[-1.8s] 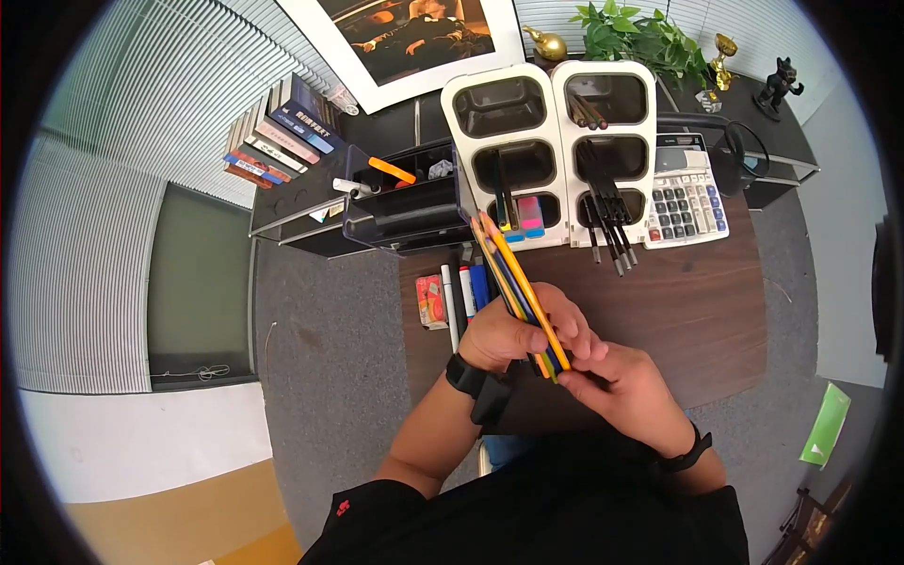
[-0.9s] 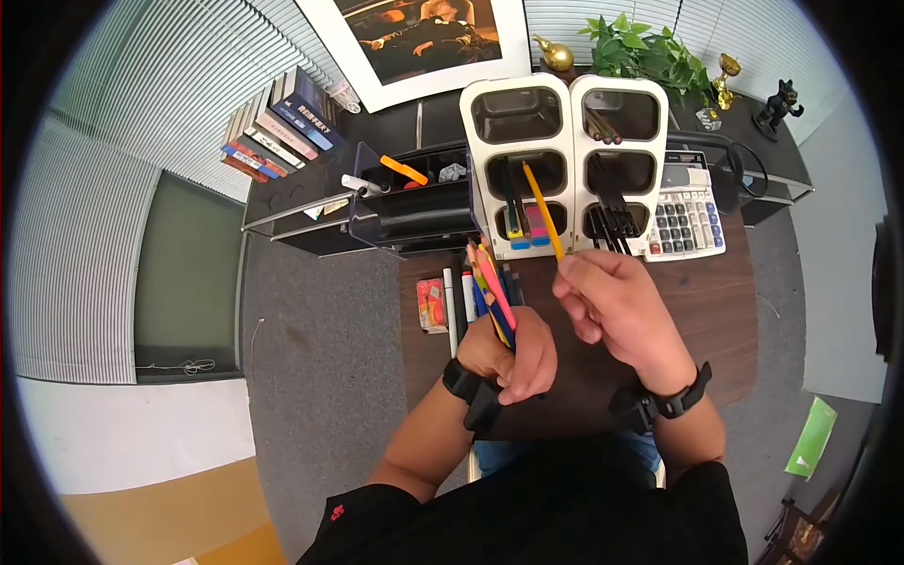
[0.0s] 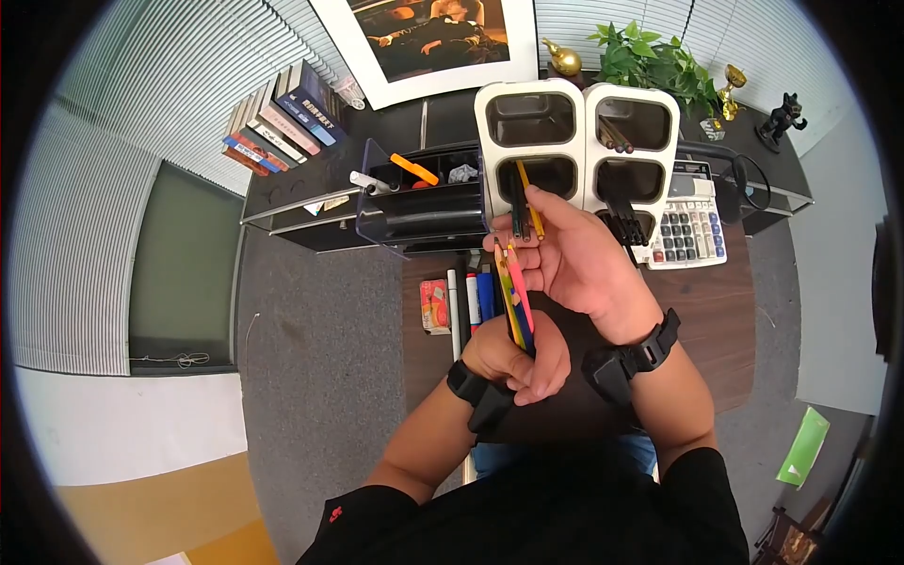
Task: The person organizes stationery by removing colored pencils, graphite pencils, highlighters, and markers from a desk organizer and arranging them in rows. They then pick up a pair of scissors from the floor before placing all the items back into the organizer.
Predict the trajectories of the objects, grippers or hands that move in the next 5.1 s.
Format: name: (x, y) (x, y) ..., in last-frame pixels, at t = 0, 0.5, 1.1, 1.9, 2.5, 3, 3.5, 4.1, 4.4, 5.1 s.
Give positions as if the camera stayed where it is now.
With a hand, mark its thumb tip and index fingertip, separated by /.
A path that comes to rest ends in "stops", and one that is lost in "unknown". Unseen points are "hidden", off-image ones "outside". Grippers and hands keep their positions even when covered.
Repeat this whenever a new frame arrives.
dark blue pencil: (521, 319) (524, 320) (529, 319) (534, 313) (605, 262) (556, 203) (557, 212) (545, 213) stops
left hand: (526, 379)/(531, 390) (531, 382)/(533, 394) (539, 373)/(539, 387) (545, 352)/(568, 339) (519, 350)/(519, 358) (524, 351)/(522, 361) (530, 357)/(527, 362) stops
right hand: (532, 190)/(497, 222) (535, 198)/(521, 220) (538, 203)/(505, 233) (564, 394)/(572, 374) (626, 319)/(613, 350) (582, 231)/(559, 242) (565, 241)/(550, 260) (566, 249)/(546, 225) (563, 255)/(546, 229) (556, 199)/(518, 209)

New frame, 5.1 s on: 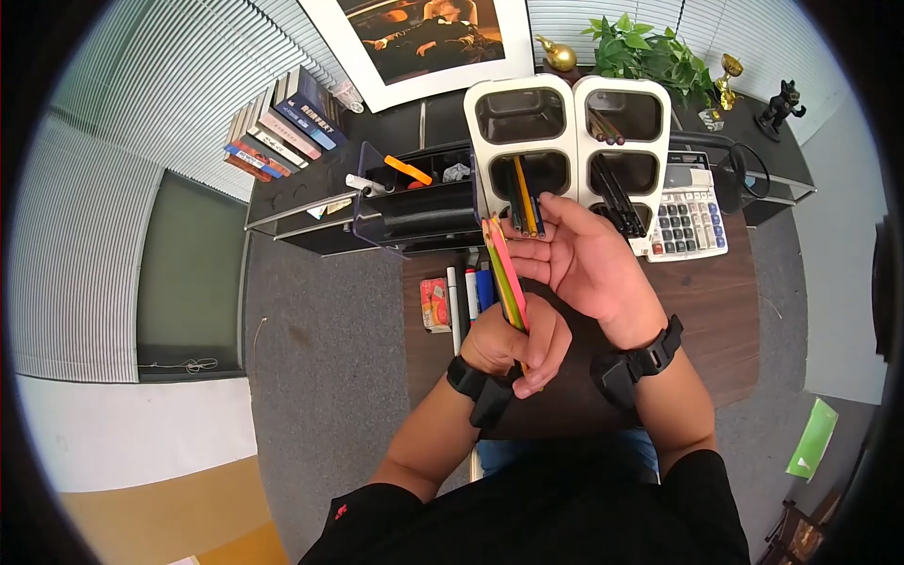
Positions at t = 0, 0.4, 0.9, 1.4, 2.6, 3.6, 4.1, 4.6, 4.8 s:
pink pencil: (518, 292) (516, 289) (518, 296) (541, 314) (567, 210) (545, 197) stops
olive green pencil: (511, 297) (510, 295) (512, 301) (515, 293) (525, 313) stops
left hand: (527, 356)/(525, 361) (527, 350)/(528, 360) (544, 349)/(552, 337) (523, 333)/(568, 304) (538, 370)/(541, 382) stops
right hand: (548, 193)/(510, 205) (572, 240)/(539, 253) (559, 379)/(561, 355) (613, 371)/(615, 378) (606, 252)/(592, 273) (557, 194)/(524, 204) (554, 184)/(518, 192) (551, 188)/(524, 198) (551, 184)/(523, 198)

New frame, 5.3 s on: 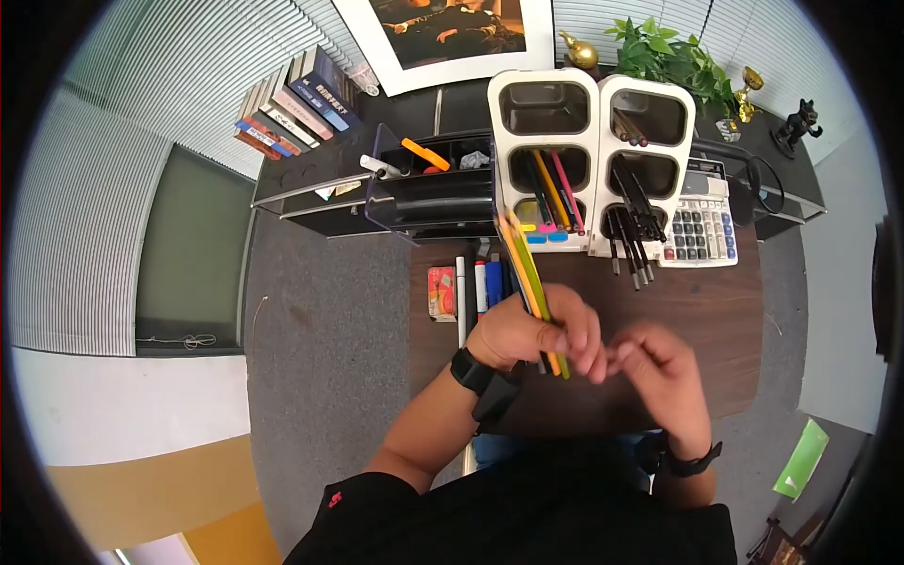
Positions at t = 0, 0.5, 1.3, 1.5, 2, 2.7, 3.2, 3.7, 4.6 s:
bunch of colored pencils: (534, 294) (527, 292) (519, 285) (521, 286) (522, 288) (521, 275) (536, 292) (511, 286) (499, 288)
olive green pencil: (540, 297) (542, 314) (611, 229) (599, 213) (575, 193) stops
bright yellow pencil: (535, 290) (535, 290) (526, 284) (527, 285) (527, 288) (527, 273) (541, 294) (621, 249) (563, 190)
light orange pencil: (530, 295) (525, 294) (516, 286) (517, 287) (516, 290) (517, 277) (530, 294) (510, 285) (503, 285)
left hand: (565, 347)/(571, 349) (540, 334)/(572, 326) (537, 327)/(575, 309) (537, 328)/(573, 312) (530, 334)/(560, 330) (563, 313)/(557, 292) (562, 347)/(581, 338) (532, 316)/(544, 324) (540, 313)/(545, 323)
right hand: (616, 352)/(609, 343) (584, 391)/(585, 386) (664, 275)/(623, 287) (649, 258)/(610, 268) (594, 220)/(570, 245) (572, 365)/(582, 348) (557, 379)/(565, 373) (643, 326)/(641, 350) (598, 296)/(588, 290)

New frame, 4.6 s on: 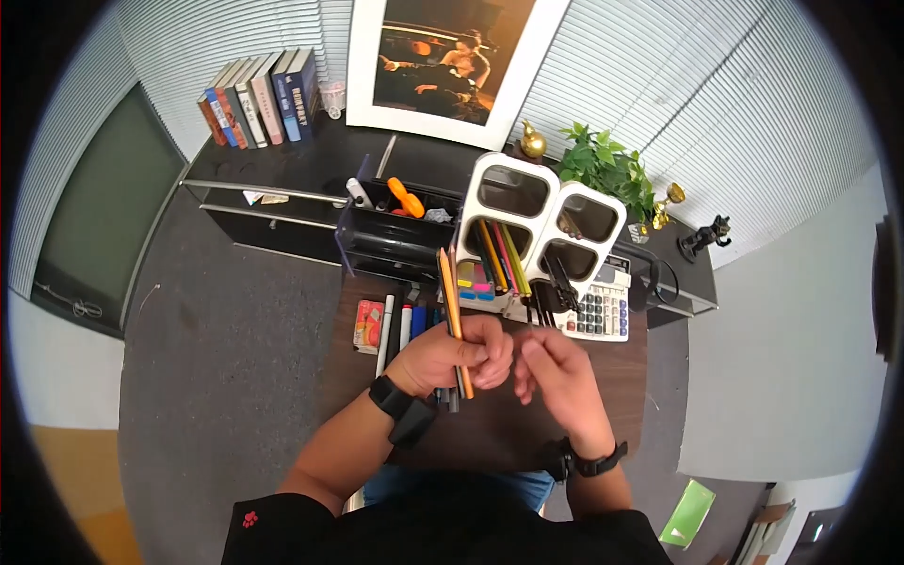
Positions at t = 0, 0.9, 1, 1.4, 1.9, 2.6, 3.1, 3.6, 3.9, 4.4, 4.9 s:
light orange pencil: (456, 323) (465, 347) (471, 356) (540, 375) (561, 295) (553, 297) (526, 292) (527, 277) (519, 278) (519, 278) (518, 269)
left hand: (488, 349)/(488, 359) (465, 335)/(498, 354) (462, 335)/(496, 357) (482, 358)/(501, 361) (480, 361)/(496, 363) (476, 336)/(492, 349) (477, 340)/(492, 353) stops
right hand: (525, 345)/(513, 341) (485, 429)/(492, 434) (500, 434)/(504, 447) (582, 423)/(576, 447) (577, 354)/(582, 383) (571, 354)/(583, 381) (543, 343)/(559, 369) (542, 309)/(559, 339) (538, 326)/(552, 333) (523, 352)/(538, 314) (525, 311)/(530, 291)

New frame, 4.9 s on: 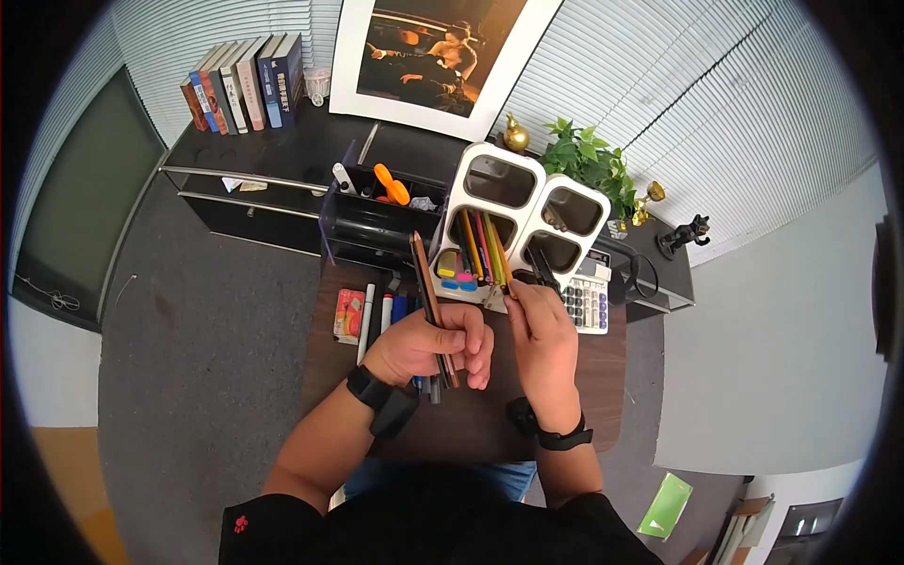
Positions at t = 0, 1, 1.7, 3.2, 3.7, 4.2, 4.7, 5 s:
black pencil: (429, 312) (423, 304) (439, 324) (448, 312) (468, 314) (485, 287) (506, 266) (480, 253)
left hand: (463, 335)/(467, 350) (464, 327)/(473, 324) (472, 358)/(506, 354) (465, 302)/(462, 365) (468, 322)/(461, 359) (458, 339)/(482, 361) (486, 321)/(494, 330) (463, 286)/(478, 289)
right hand: (509, 302)/(515, 282) (483, 377)/(498, 354) (469, 402)/(471, 379) (474, 409)/(464, 381) (463, 396)/(446, 380) (496, 320)/(503, 293) (521, 308)/(533, 287) (492, 286)/(496, 260)

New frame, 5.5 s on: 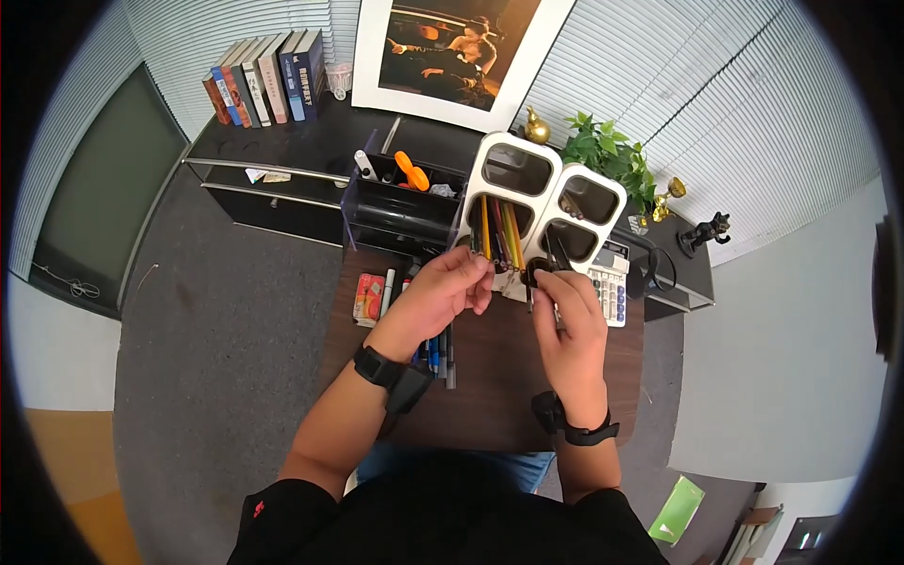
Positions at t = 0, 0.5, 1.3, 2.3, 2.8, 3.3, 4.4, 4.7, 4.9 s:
gray pen: hidden hidden (466, 372) (465, 332) (534, 361) (525, 388) (568, 396) stops
gray pen: hidden hidden hidden (452, 325) (479, 357) (514, 369) (555, 395) stops
blue pen: (434, 356) (434, 356) (434, 356) (434, 356) (462, 334) (459, 334) (453, 327) (447, 333) (442, 335)
left hand: (476, 258)/(492, 266) (464, 246)/(503, 252) (460, 247)/(519, 266) (423, 369)/(415, 354) (469, 382)/(460, 374) (500, 409)/(486, 403) (475, 387)/(470, 375) (464, 390)/(460, 376) (451, 380)/(440, 357)
right hand: (536, 295)/(539, 275) (538, 319)/(541, 302) (563, 387)/(563, 379) (456, 381)/(452, 350) (518, 409)/(521, 390) (529, 416)/(541, 383) (545, 407)/(544, 406) stops

